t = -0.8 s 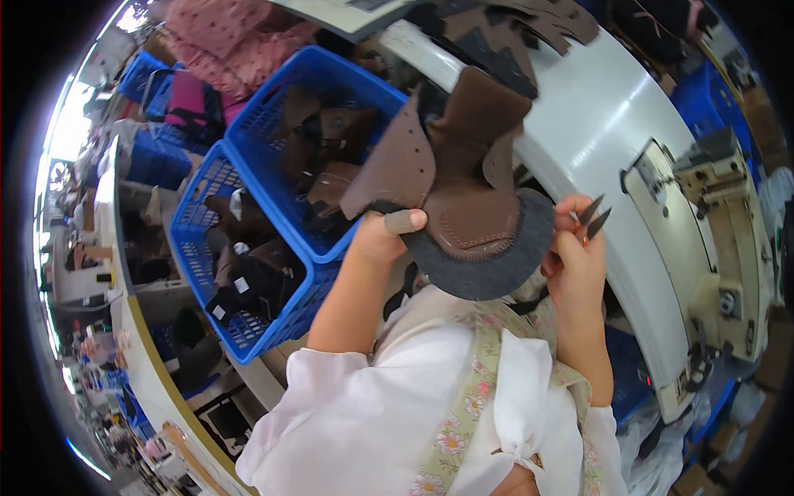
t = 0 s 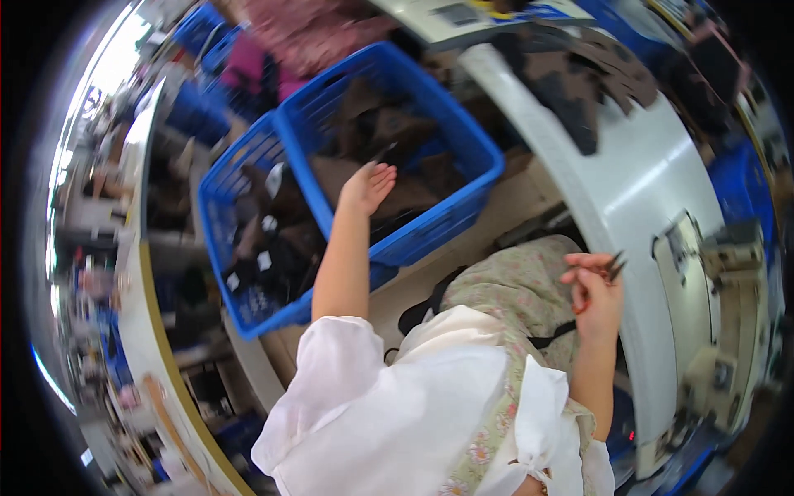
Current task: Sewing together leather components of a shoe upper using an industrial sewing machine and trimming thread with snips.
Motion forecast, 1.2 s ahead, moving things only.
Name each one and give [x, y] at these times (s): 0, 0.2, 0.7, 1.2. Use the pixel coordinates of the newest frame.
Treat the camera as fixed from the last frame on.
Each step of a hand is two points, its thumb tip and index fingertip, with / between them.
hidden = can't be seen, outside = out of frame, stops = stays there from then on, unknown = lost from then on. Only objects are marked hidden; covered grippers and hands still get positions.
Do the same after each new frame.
brown leather shoe upper: [275, 211] [275, 211] [267, 244] [567, 206]
thread snips: [605, 272] [620, 249] [606, 253] [633, 323]
left hand: [365, 163]/[379, 170] [293, 205]/[295, 205] [267, 238]/[267, 253] [395, 134]/[421, 124]
right hand: [583, 270]/[585, 260] [600, 245]/[600, 235] [588, 248]/[588, 237] [621, 304]/[623, 296]

